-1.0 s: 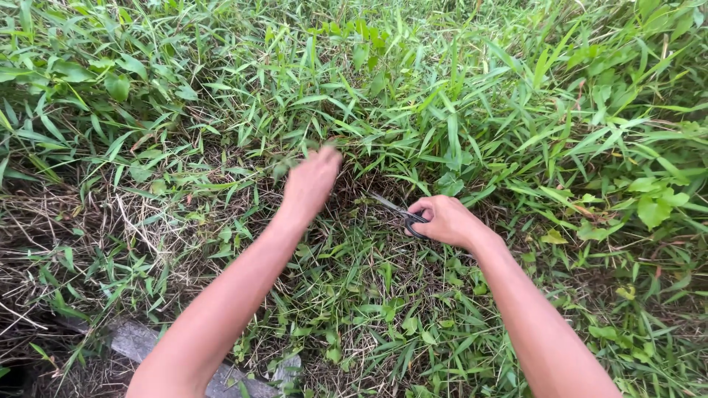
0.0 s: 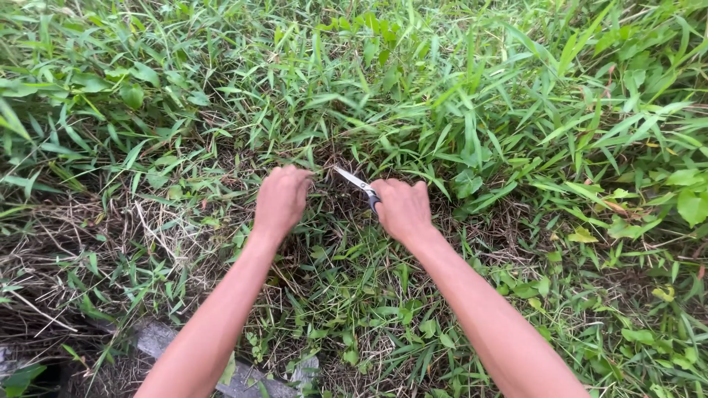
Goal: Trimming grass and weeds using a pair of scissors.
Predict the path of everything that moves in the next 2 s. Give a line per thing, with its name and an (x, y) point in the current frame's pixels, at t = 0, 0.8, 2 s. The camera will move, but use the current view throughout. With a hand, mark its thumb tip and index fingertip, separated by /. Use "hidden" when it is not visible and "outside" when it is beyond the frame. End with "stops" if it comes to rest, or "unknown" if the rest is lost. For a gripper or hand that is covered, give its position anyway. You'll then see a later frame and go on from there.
black-handled scissors: (364, 187) (322, 189) (425, 227)
left hand: (306, 175)/(310, 178) (295, 179)/(295, 184) (359, 223)/(352, 223)
right hand: (381, 205)/(376, 191) (336, 206)/(336, 188) (429, 243)/(430, 232)

